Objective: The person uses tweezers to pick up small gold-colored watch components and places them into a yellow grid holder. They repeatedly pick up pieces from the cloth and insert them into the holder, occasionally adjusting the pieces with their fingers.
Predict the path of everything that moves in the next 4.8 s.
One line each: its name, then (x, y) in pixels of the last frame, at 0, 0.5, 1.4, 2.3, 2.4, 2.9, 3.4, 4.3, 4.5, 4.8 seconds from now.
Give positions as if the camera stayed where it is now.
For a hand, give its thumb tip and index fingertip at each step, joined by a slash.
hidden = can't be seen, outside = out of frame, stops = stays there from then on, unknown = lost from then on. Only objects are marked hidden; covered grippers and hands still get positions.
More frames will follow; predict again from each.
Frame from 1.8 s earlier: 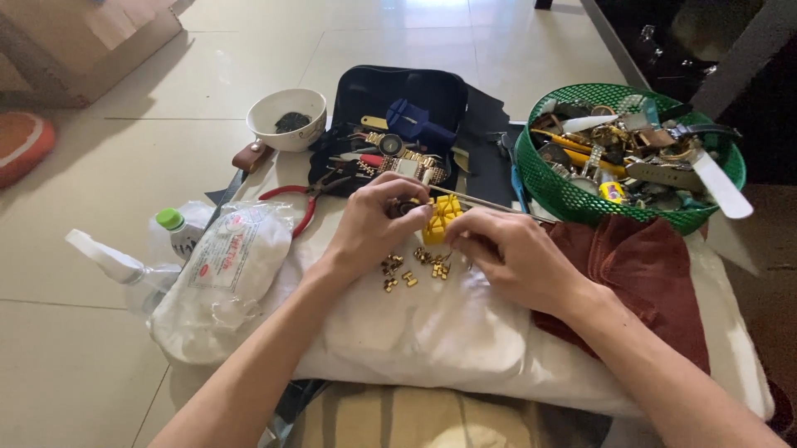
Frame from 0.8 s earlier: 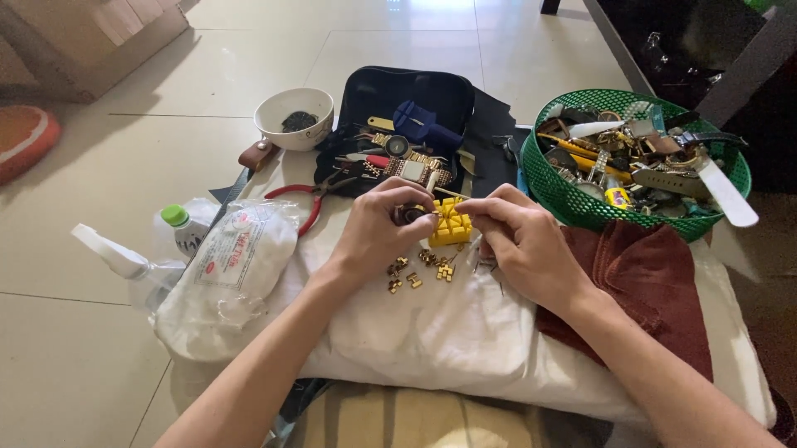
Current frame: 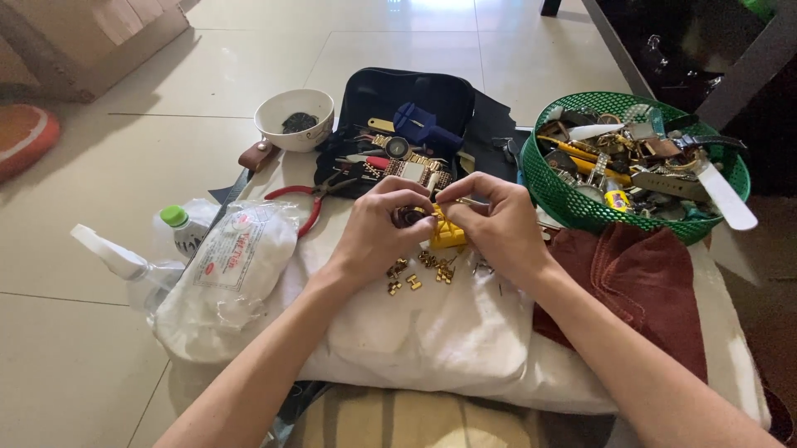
right hand: (447, 214)/(440, 198) (445, 214)/(437, 196) (440, 216)/(433, 200) (432, 213)/(435, 178) (429, 211)/(430, 180) (433, 217)/(428, 192) (443, 217)/(432, 194) (447, 219)/(436, 203) stops

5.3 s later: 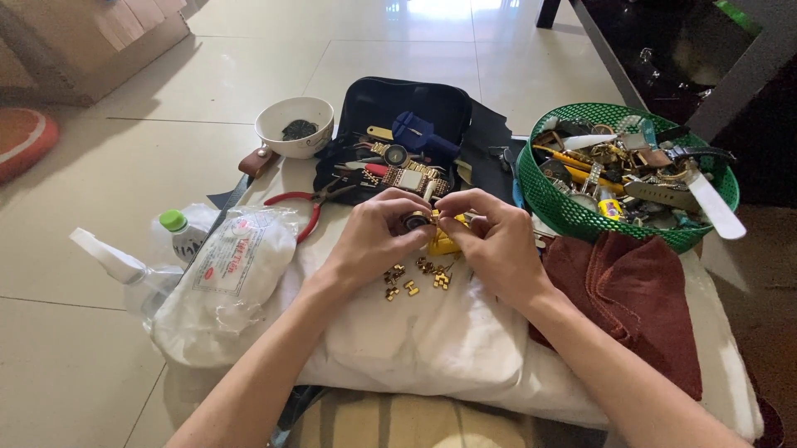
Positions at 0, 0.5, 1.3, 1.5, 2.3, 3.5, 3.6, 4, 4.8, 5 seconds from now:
left hand: (429, 239)/(433, 220) (432, 240)/(434, 220) (430, 239)/(433, 217) (427, 238)/(432, 218) (428, 234)/(429, 222) (428, 235)/(428, 219) (429, 234)/(428, 220) (429, 234)/(428, 220) (420, 233)/(424, 213) (414, 227)/(423, 213)
right hand: (444, 227)/(434, 205) (443, 222)/(428, 205) (443, 225)/(429, 212) (447, 225)/(434, 202) (484, 228)/(481, 214) (508, 222)/(497, 216) (508, 219)/(497, 214) (498, 225)/(493, 213) (503, 219)/(495, 217) (503, 218)/(493, 218)

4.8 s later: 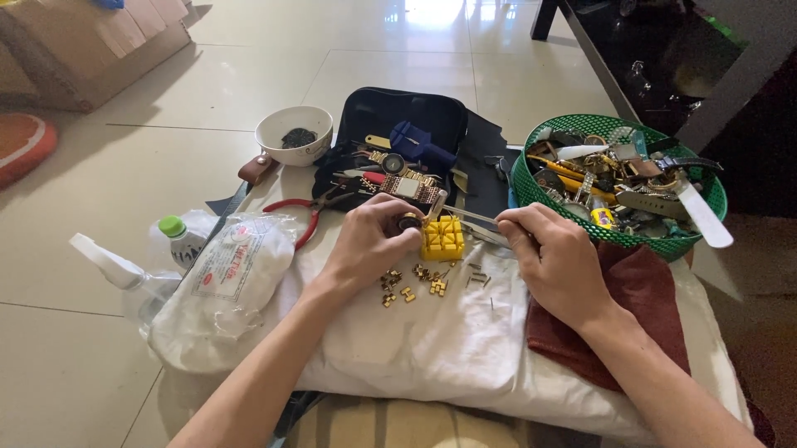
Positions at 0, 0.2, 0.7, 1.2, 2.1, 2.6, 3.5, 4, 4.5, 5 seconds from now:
right hand: (501, 224)/(493, 222) (501, 223)/(491, 223) (500, 226)/(493, 219) (500, 228)/(492, 219) (506, 220)/(495, 211) (497, 221)/(489, 214) (501, 230)/(489, 216) (466, 263)/(462, 258) (432, 290)/(428, 285) (386, 295)/(391, 291)

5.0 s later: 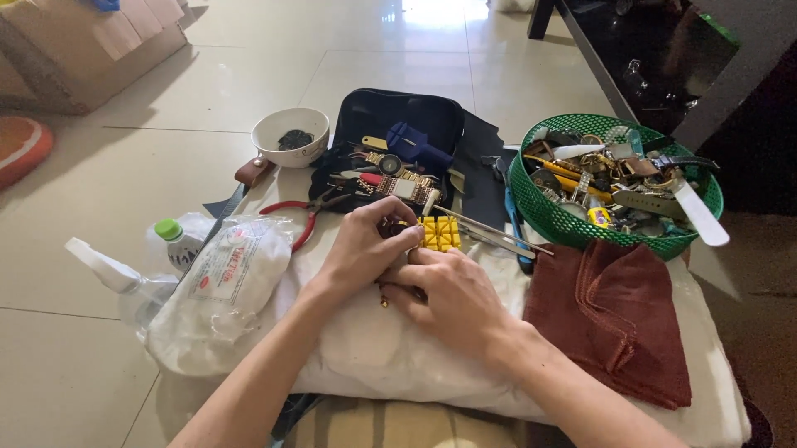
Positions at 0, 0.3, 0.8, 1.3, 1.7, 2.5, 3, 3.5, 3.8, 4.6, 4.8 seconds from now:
gold watch band link: (391, 277) (391, 277) (391, 278) (396, 274) (435, 246) (427, 227) (427, 223) (425, 227) stops
right hand: (385, 295)/(390, 291) (394, 291)/(391, 291) (391, 297)/(393, 290) (399, 292)/(404, 287) (440, 254)/(430, 241) (435, 232)/(425, 220) (438, 232)/(430, 215) (436, 234)/(428, 217) (446, 237)/(432, 222) (454, 276)/(443, 272) (453, 275)/(447, 270)

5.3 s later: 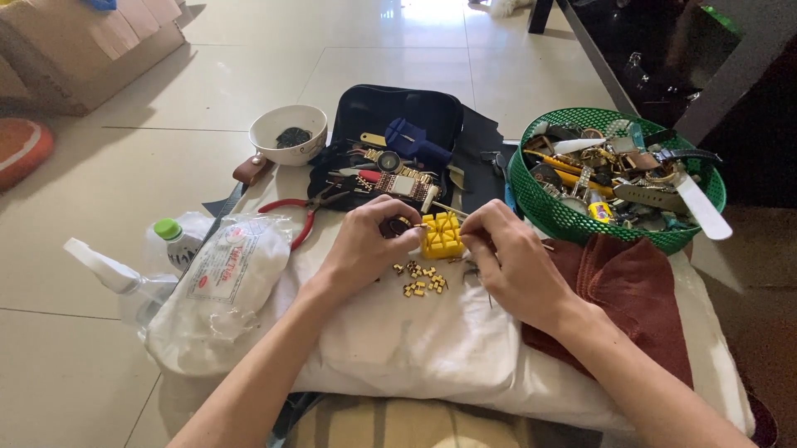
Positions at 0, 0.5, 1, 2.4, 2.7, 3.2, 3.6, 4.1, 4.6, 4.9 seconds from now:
right hand: (468, 242)/(463, 236) (446, 222)/(433, 215) (432, 219)/(421, 213) (470, 215)/(463, 203) (483, 227)/(483, 220) (489, 219)/(485, 213) (488, 222)/(479, 220) (489, 221)/(482, 218) (485, 227)/(479, 223) (486, 222)/(482, 216)

